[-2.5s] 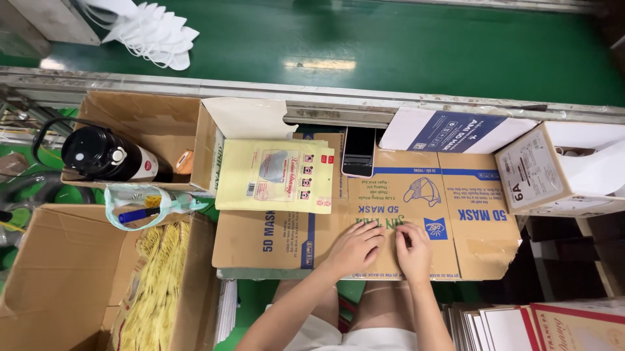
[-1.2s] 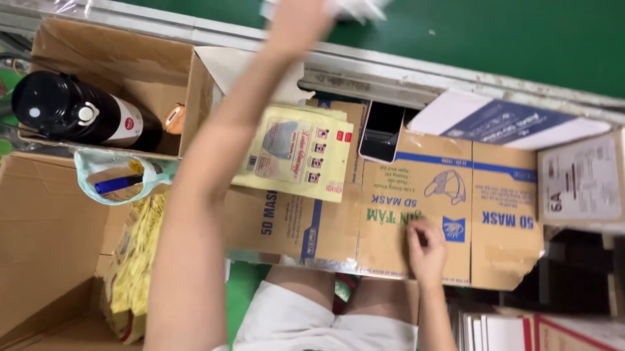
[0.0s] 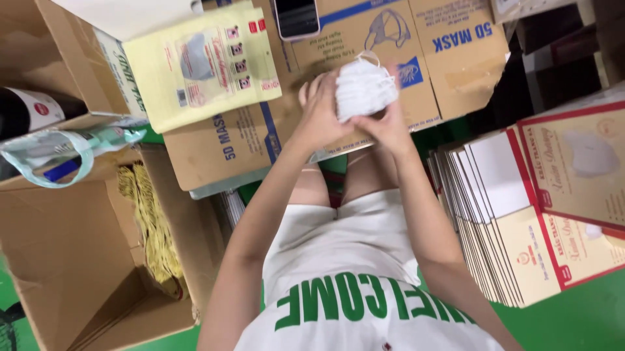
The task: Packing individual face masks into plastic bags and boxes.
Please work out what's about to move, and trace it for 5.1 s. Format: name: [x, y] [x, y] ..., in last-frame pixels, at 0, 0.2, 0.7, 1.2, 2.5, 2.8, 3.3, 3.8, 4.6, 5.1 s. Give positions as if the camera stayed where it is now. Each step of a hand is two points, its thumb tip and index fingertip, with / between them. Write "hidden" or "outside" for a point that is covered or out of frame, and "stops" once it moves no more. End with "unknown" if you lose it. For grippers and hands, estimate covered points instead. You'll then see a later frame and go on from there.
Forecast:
stack of white face masks: [365, 90] [356, 76] [328, 102] [345, 93] [340, 88] [360, 94] [363, 96] [385, 95] [365, 89] [377, 119]
yellow plastic mask bag: [203, 66] [203, 66] [203, 66] [203, 66] [203, 66] [203, 66] [209, 74] [201, 71] [270, 73] [327, 89]
left hand: [357, 115]/[338, 61] [349, 108]/[332, 65] [329, 110]/[318, 84] [346, 117]/[326, 73] [342, 105]/[339, 91] [266, 79]/[259, 71] [257, 57]/[248, 54] [253, 57]/[227, 42] [319, 98]/[317, 80] [355, 132]/[347, 117]
right hand: [351, 119]/[396, 59] [358, 109]/[380, 63] [460, 56]/[459, 54] [374, 102]/[399, 64] [363, 97]/[360, 79] [374, 107]/[383, 87] [378, 107]/[385, 93] [399, 105]/[405, 88] [375, 101]/[382, 74] [383, 110]/[401, 85]

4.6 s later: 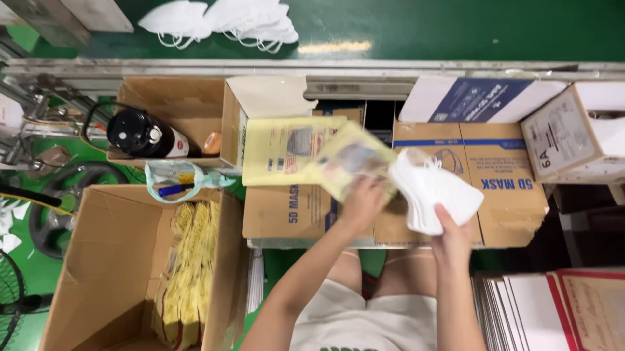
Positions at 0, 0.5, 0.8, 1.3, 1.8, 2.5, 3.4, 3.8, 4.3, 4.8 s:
stack of white face masks: [435, 193] [443, 215] [452, 224] [434, 229] hidden hidden hidden hidden hidden hidden
yellow plastic mask bag: [353, 164] [404, 185] [393, 224] [392, 241] [393, 224] [398, 230] [537, 136] [544, 155] stops
stack of white face masks: [252, 20] [252, 20] [252, 20] [252, 20] [252, 20] [252, 20] [278, 15] [463, 85] [428, 189] [417, 175]
left hand: [383, 193]/[386, 180] [414, 225]/[410, 211] [412, 228]/[407, 214] [408, 209]/[402, 216] [399, 198]/[401, 196] [420, 220]/[416, 210] [284, 45]/[266, 19] [447, 178]/[460, 136] [416, 222]/[407, 163] [402, 199]/[392, 174]
right hand: [433, 208]/[441, 190] [439, 215]/[458, 201] [441, 230]/[453, 202] [445, 234]/[441, 223] [435, 238]/[435, 223] [428, 229]/[427, 226] [508, 158]/[535, 128] [436, 181]/[464, 151] [415, 216]/[449, 180] [416, 204]/[442, 179]

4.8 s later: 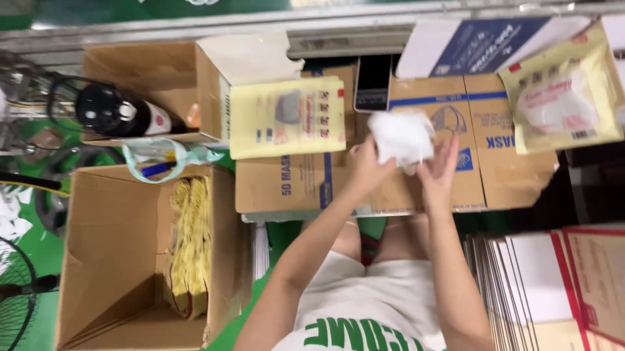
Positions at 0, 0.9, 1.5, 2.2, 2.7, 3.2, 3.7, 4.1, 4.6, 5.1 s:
stack of white face masks: [401, 137] [411, 148] [435, 156] [436, 156] [450, 165] [436, 171] hidden hidden hidden hidden
yellow plastic mask bag: [288, 117] [287, 110] [346, 105] [382, 119] [398, 136] [377, 175] [394, 170] [398, 176] [482, 129] [536, 91]
left hand: [397, 161]/[386, 134] [331, 119]/[326, 114] [361, 135]/[363, 120] [388, 146]/[388, 137] [403, 171]/[406, 145] [401, 181]/[392, 169] [391, 151]/[392, 154] [401, 167]/[396, 161] [395, 167]/[388, 140] [391, 176]/[391, 155]
right hand: [412, 165]/[440, 136] [421, 166]/[430, 156] [428, 167]/[438, 156] [436, 174]/[448, 161] [432, 179]/[453, 162] [425, 198]/[431, 169] [430, 189]/[432, 176] [422, 183]/[424, 181] [500, 146]/[523, 116] [457, 137]/[456, 118]

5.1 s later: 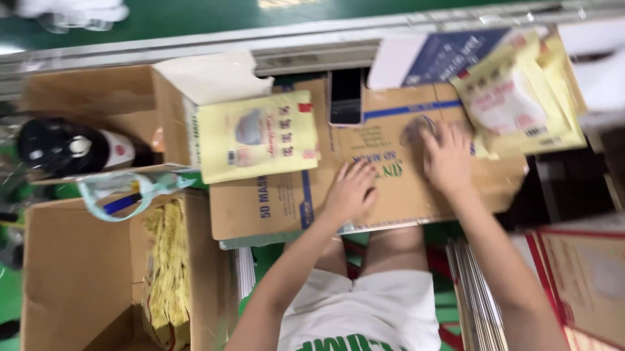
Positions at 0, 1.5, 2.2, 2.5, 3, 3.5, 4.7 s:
stack of white face masks: [78, 12] [78, 12] outside [448, 143] [398, 177] [385, 164] [431, 190]
left hand: [372, 190]/[371, 169] [316, 117]/[311, 103] [268, 17]/[269, 6] [421, 197]/[431, 132] [393, 198]/[381, 142] [379, 184]/[370, 164] [297, 136]/[290, 132]
right hand: [434, 148]/[431, 130] [402, 183]/[407, 169] [406, 178]/[414, 161] [414, 166]/[440, 144] [383, 197]/[401, 167] [392, 192]/[414, 167] [435, 202]/[443, 190]

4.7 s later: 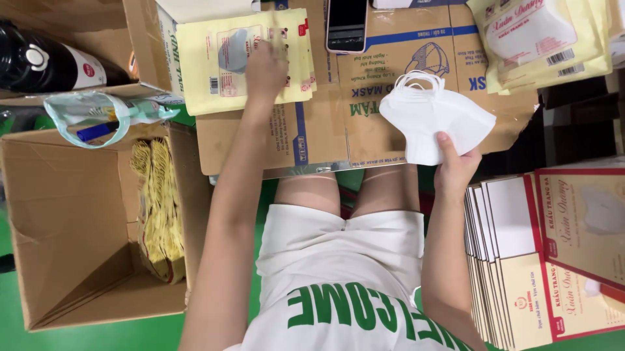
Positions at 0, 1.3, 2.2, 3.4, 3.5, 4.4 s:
stack of white face masks: [435, 117] [423, 141] hidden hidden hidden hidden
yellow plastic mask bag: [244, 59] [376, 149] [369, 146] [505, 22] stops
left hand: [283, 58]/[275, 53] [385, 153]/[374, 139] [378, 120]/[374, 119] [367, 140]/[366, 116] [366, 139]/[365, 119] [362, 142]/[367, 125]
right hand: [437, 133]/[447, 120] [406, 152]/[433, 108] [404, 148]/[407, 143] [383, 103]/[387, 85] [371, 118]/[373, 106] [374, 128]/[375, 122]

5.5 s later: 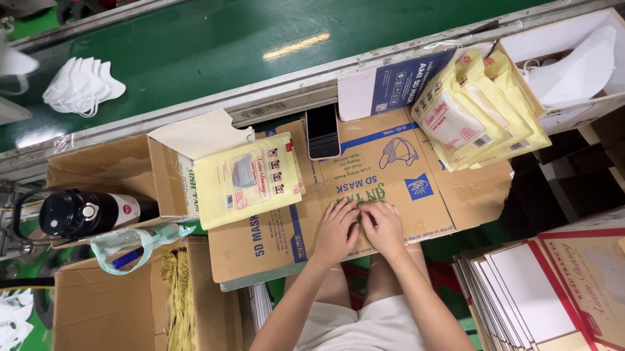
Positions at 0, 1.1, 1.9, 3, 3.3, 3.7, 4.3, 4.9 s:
stack of white face masks: [83, 86] [83, 86] [144, 46] [365, 189] [362, 187] [359, 188] [369, 186] [375, 191]
left hand: [356, 225]/[357, 211] [324, 185]/[325, 179] [167, 57]/[164, 45] [370, 221]/[341, 159] [363, 212]/[339, 161] [357, 215]/[346, 174] [283, 176]/[275, 165] [295, 175]/[283, 164]
right hand: [363, 213]/[362, 208] [363, 209]/[361, 204] [360, 208]/[360, 203] [362, 215]/[389, 166] [360, 212]/[388, 166] [358, 209]/[380, 170] [376, 198]/[385, 184] [385, 202]/[392, 192]

